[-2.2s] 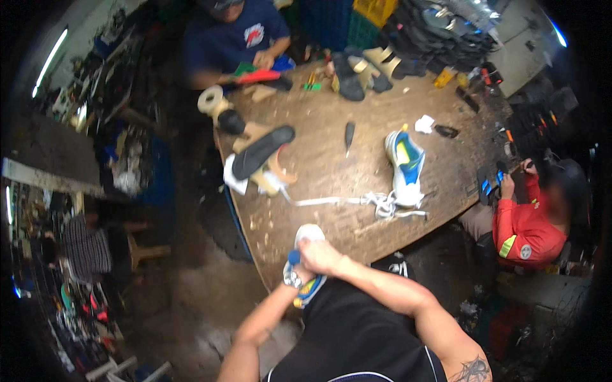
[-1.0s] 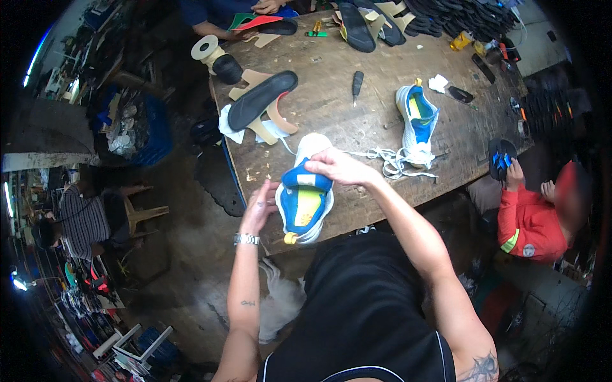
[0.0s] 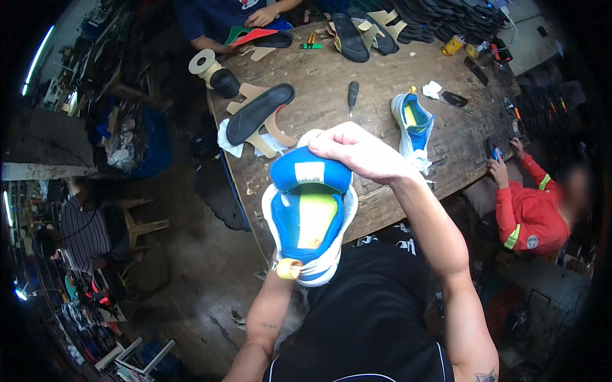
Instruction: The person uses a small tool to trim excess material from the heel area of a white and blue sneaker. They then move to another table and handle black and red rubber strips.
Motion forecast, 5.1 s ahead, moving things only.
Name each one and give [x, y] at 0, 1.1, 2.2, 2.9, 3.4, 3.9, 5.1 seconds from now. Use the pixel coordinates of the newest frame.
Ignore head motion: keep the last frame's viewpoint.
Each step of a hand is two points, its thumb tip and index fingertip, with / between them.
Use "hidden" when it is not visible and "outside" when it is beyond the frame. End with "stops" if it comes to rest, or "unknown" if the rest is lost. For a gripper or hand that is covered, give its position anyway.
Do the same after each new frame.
white and blue sneaker: [310, 210] [335, 210] [354, 214] [363, 220] [358, 218] [354, 216] [349, 218]
left hand: [284, 191]/[325, 179] [319, 197]/[318, 186] [342, 199]/[337, 184] [347, 206]/[349, 197] [339, 206]/[343, 197] [340, 201]/[342, 190] [327, 181]/[327, 182]
right hand: [309, 144]/[306, 158] [336, 211]/[330, 204] [351, 204]/[342, 204] [365, 208]/[354, 208] [362, 215]/[352, 215] [350, 200]/[343, 199] [344, 231]/[344, 224]

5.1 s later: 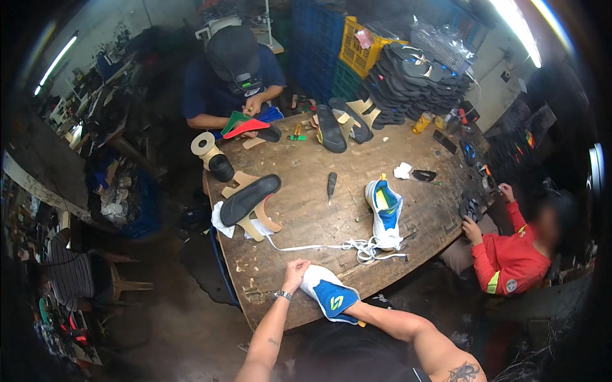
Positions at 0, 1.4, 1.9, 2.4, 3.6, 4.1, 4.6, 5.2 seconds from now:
white and blue sneaker: [330, 294] [331, 295] [329, 296] [323, 284] [333, 283] [325, 272] [311, 264] [314, 266]
left hand: [310, 262]/[309, 263] [311, 265]/[310, 268] [314, 265]/[311, 268] [312, 250]/[309, 249] [355, 325]/[356, 322] [323, 315]/[327, 310] [296, 286]/[287, 278] [295, 288]/[290, 280]
right hand: [326, 305]/[326, 299] [327, 307]/[325, 300] [328, 309]/[326, 302] [340, 315]/[332, 310] [335, 297]/[331, 292] [332, 297]/[335, 294] [312, 285]/[306, 273] [312, 284]/[312, 282]

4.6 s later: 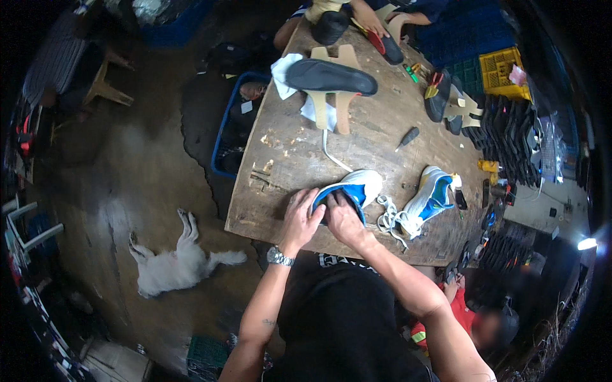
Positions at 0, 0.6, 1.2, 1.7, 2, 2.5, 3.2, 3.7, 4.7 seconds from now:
white and blue sneaker: [347, 193] [345, 196] [340, 196] [340, 200] [335, 201] [328, 208] [338, 204] [341, 204] [346, 205]
left hand: [320, 205]/[314, 189] [314, 205]/[312, 192] [305, 206]/[303, 193] [304, 207]/[302, 194] [303, 207]/[300, 194] [288, 204]/[291, 194] [297, 203]/[297, 196] [303, 204]/[303, 196] [307, 201]/[305, 196]
right hand: [327, 212]/[329, 196] [327, 211]/[326, 208] [308, 214]/[310, 206] [310, 214]/[313, 212] [300, 212]/[300, 212] [290, 211]/[291, 209] [296, 209]/[298, 204] [296, 209]/[296, 202] [306, 217]/[301, 219]

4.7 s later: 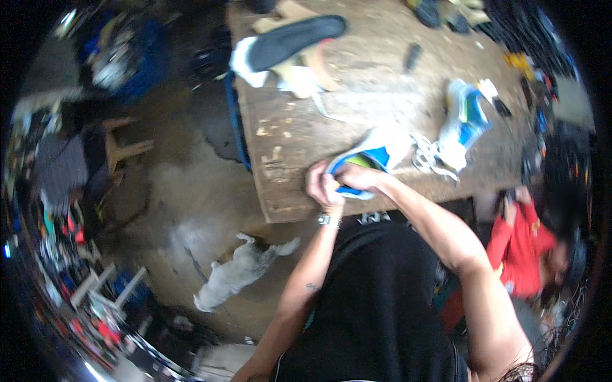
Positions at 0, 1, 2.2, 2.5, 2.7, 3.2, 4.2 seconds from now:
white and blue sneaker: [371, 159] [362, 129] [349, 142] [346, 147] [348, 145] [348, 145] [339, 162]
left hand: [326, 173]/[326, 165] [362, 171]/[343, 160] [353, 178]/[338, 168] [351, 167]/[344, 152] [357, 169]/[353, 161] [361, 173]/[360, 166] [303, 118]/[303, 117]
right hand: [335, 185]/[331, 188] [363, 136]/[366, 134] [356, 154]/[357, 149] [337, 148]/[337, 142] [339, 149]/[338, 142] [340, 149]/[340, 142] [323, 165]/[318, 153]

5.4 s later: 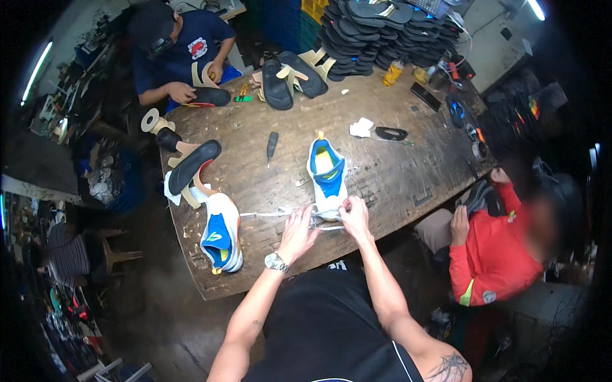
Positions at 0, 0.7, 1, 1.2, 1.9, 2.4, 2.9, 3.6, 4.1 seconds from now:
white and blue sneaker: [327, 176] [327, 176] [327, 176] [327, 176] [327, 176] [327, 176] [327, 176] [326, 180] [291, 188]
white shoelace: [311, 216] [272, 171] [238, 209] [263, 237] [273, 226] [296, 227] stops
small metal thread snips: [301, 182] [301, 182] [301, 182] [301, 182] [301, 182] [301, 182] [287, 197] [341, 218] [338, 210]
left hand: [318, 230]/[310, 206] [111, 168]/[117, 157] [121, 208]/[126, 200] [193, 243]/[183, 219] [242, 247]/[235, 237] [288, 210]/[285, 204] [282, 213]/[279, 212] [325, 186]/[321, 178] [279, 196]/[276, 188]
right hand: [340, 209]/[347, 203] [399, 192]/[395, 190] [386, 210]/[385, 216] [360, 235]/[362, 239] [302, 242]/[304, 223] [331, 243]/[334, 236] [329, 238]/[331, 230] [337, 226]/[338, 219] [323, 214]/[328, 213]

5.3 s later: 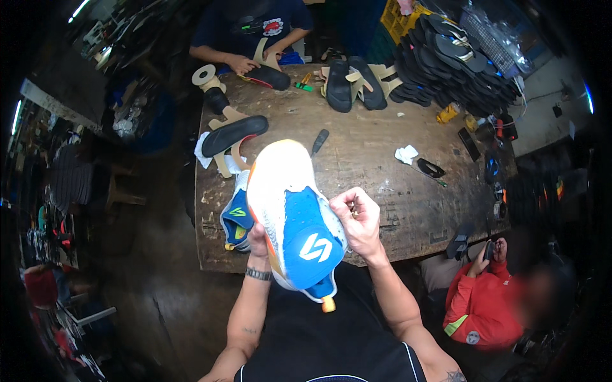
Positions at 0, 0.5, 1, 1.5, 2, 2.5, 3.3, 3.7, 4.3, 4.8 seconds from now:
white and blue sneaker: [292, 218] [295, 229] [299, 230] [300, 227] [305, 228] [306, 229] [287, 226] [282, 237] [281, 228] [274, 223]
small metal thread snips: [354, 210] [352, 220] [349, 239] [375, 213] [341, 216] [340, 206] [353, 209] [355, 226] [346, 225] [365, 215]
left hand: [256, 228]/[287, 196] [274, 250]/[283, 215] [282, 245]/[280, 209] [285, 243]/[288, 209] [292, 239]/[285, 204] [291, 241]/[290, 208] [268, 233]/[274, 207] [237, 234]/[290, 218] [261, 243]/[271, 209] [255, 237]/[261, 204]
right hand: [330, 206]/[333, 206] [336, 221]/[340, 212] [337, 232]/[345, 230] [353, 218]/[355, 205] [335, 211]/[340, 208] [333, 211]/[336, 199] [331, 206]/[330, 203] [324, 233]/[323, 220] [326, 231]/[329, 217] [340, 211]/[343, 206]

